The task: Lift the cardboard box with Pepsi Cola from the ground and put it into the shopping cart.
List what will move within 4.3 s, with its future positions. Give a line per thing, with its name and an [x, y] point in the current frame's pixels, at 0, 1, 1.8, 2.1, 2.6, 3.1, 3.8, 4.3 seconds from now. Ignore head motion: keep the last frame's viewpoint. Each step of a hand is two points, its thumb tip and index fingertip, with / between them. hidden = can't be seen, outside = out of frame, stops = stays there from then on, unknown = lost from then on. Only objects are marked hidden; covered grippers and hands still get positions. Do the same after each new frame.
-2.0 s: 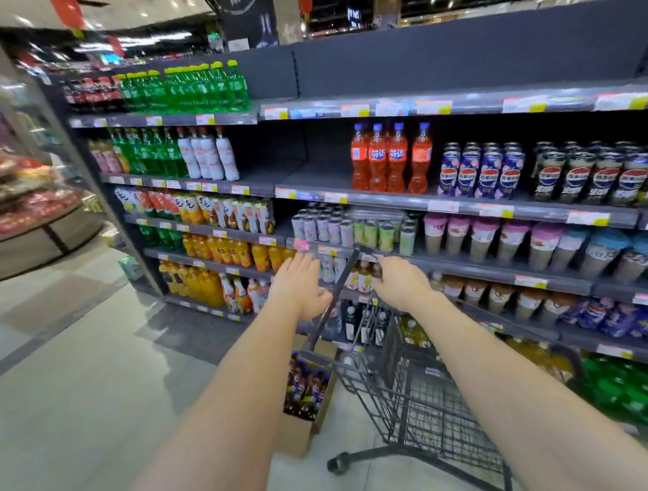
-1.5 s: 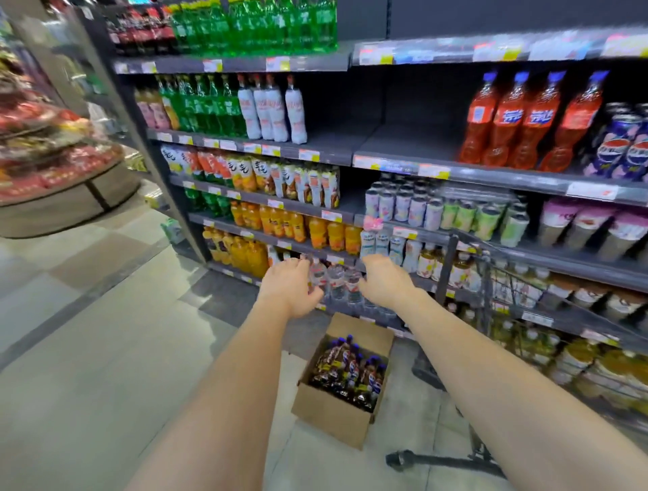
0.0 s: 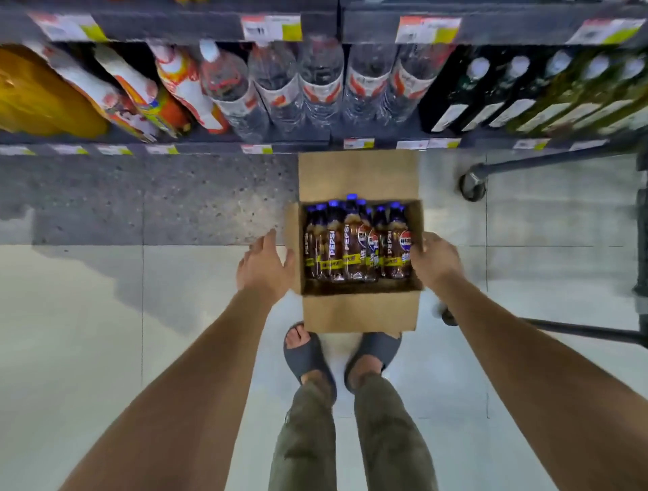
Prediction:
open cardboard box: [358, 246] [359, 247] [359, 247] [358, 249] [358, 259] [370, 277] [401, 488] outside
left hand: [290, 248]/[271, 228] [303, 244]/[287, 226] [302, 242]/[288, 224] [299, 243]/[289, 226] [289, 252]/[279, 232] [245, 293]/[225, 253] outside outside
right hand: [414, 246]/[415, 243] [414, 240]/[422, 226] [415, 240]/[421, 227] [412, 244]/[419, 230] [424, 250]/[433, 233] [494, 264]/[509, 230] outside outside

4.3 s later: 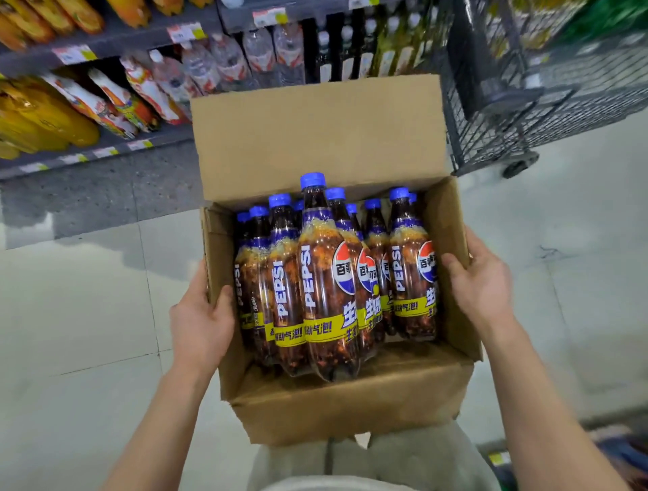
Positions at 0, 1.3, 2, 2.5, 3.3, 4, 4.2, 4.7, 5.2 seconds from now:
open cardboard box: [339, 283] outside outside outside outside [614, 1] [587, 21] [542, 72] [541, 67]
left hand: [225, 285]/[210, 252] [575, 281]/[578, 235] outside outside outside outside [525, 16]/outside [486, 72]/[473, 59] [494, 61]/[473, 63]
right hand: [446, 255]/[454, 222] outside outside outside outside outside outside [604, 42]/[603, 30] [604, 38]/[613, 22]

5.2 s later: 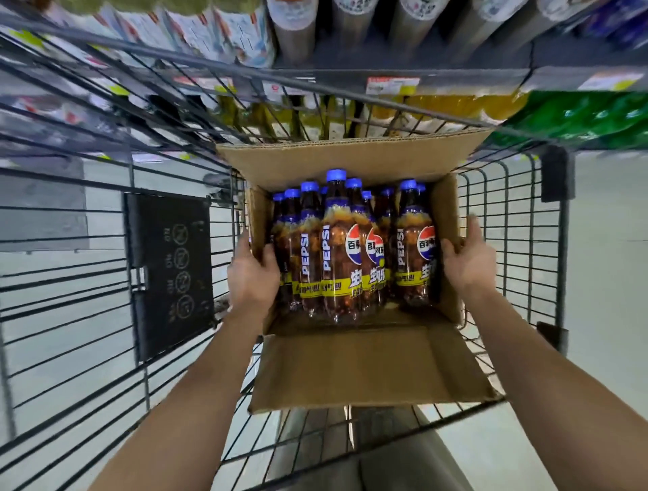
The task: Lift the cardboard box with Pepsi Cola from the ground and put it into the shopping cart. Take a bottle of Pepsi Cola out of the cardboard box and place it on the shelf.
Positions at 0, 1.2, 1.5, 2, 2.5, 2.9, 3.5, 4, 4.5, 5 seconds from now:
blue-capped Pepsi bottle: [341, 250] [322, 249] [326, 230] [350, 190] [502, 117] outside hidden outside outside hidden
blue-capped Pepsi bottle: [414, 246] [389, 251] [391, 232] [437, 176] [609, 148] outside outside outside hidden hidden
left hand: [267, 245]/[249, 231] [365, 268]/[333, 231] [399, 276]/[353, 214] [524, 424]/[452, 278] unknown
right hand: [447, 239]/[473, 214] [392, 239]/[407, 215] [429, 231]/[438, 199] outside unknown

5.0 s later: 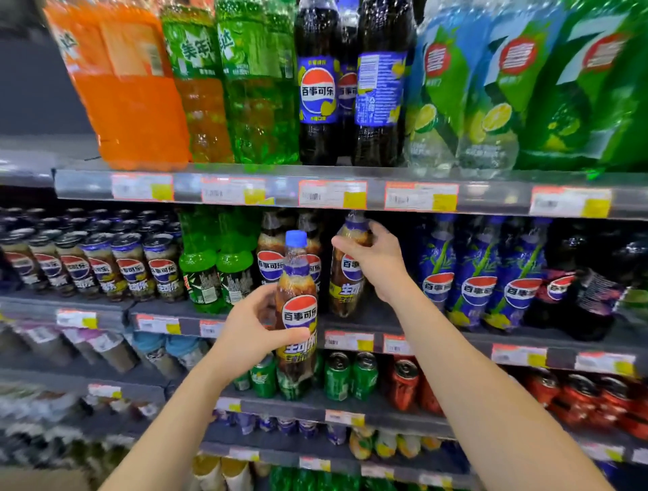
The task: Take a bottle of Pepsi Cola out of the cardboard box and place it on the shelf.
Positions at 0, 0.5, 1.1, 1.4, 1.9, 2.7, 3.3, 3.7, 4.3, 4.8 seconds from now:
blue-capped Pepsi bottle: [297, 311] [297, 304] [290, 309] [299, 311] [300, 311] [290, 322] [288, 323] [287, 323] [292, 325] [305, 321]
blue-capped Pepsi bottle: [349, 261] [311, 322] [246, 385] [275, 364] [304, 306] [316, 268] [319, 259] [317, 261] [323, 258] [319, 249]
left hand: [308, 334]/[295, 290] [309, 330]/[292, 285] [299, 336]/[288, 293] [305, 336]/[299, 294] [306, 336]/[302, 294] [299, 348]/[295, 306] [297, 351]/[294, 307] [296, 353]/[290, 307] [305, 360]/[295, 308] [316, 350]/[308, 304]
right hand: [332, 239]/[348, 228] [323, 249]/[344, 230] [328, 258]/[356, 220] [338, 267]/[362, 219] [339, 248]/[363, 209] [341, 232]/[360, 199] [346, 225]/[360, 201] [340, 230]/[356, 209] [343, 231]/[358, 211] [341, 234]/[362, 215]

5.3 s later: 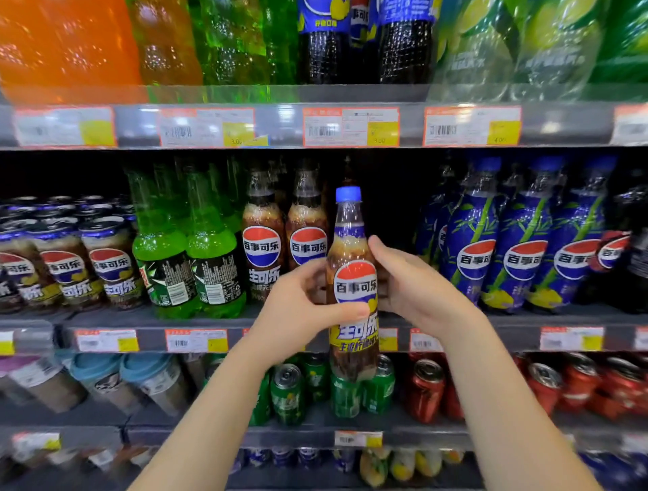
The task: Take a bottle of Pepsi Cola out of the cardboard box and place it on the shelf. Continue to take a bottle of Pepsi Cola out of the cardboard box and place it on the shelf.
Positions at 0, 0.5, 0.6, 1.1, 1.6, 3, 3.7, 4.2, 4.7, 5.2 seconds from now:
blue-capped Pepsi bottle: [352, 285] [372, 266] [377, 257] [360, 221] [365, 206] [376, 193] [374, 192] [364, 194] stops
left hand: [363, 312]/[353, 271] [381, 286]/[345, 239] [377, 277]/[335, 238] [341, 285]/[330, 252] [335, 301]/[327, 267] [313, 335]/[328, 291] [308, 319]/[317, 277] [306, 294]/[315, 255] [277, 337]/[288, 288] outside
right hand: [365, 244]/[343, 255] [373, 306]/[369, 240] [372, 289]/[375, 235] [356, 257]/[373, 205] [354, 228]/[383, 193] [369, 228]/[387, 197] [369, 223]/[390, 200] [370, 239]/[374, 220] [354, 283]/[358, 248] outside/[164, 461]

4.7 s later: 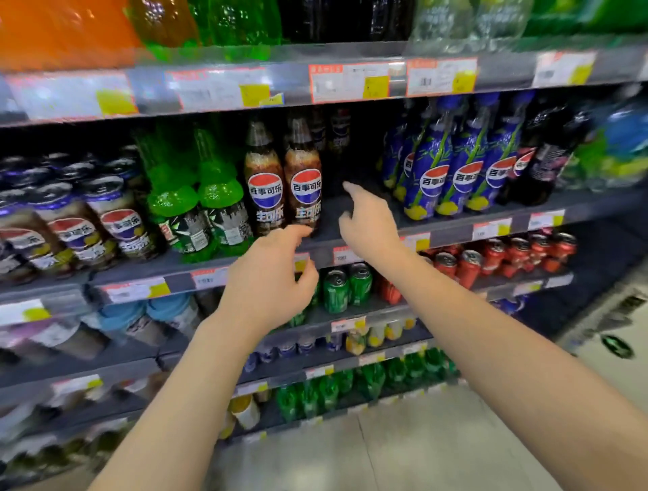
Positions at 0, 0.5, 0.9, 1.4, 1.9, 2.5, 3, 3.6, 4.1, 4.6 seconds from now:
left hand: [310, 260]/[307, 224] [205, 464]/[190, 407] outside outside outside outside outside outside outside outside
right hand: [348, 212]/[346, 182] [283, 398]/[264, 345] outside outside outside outside outside outside outside outside

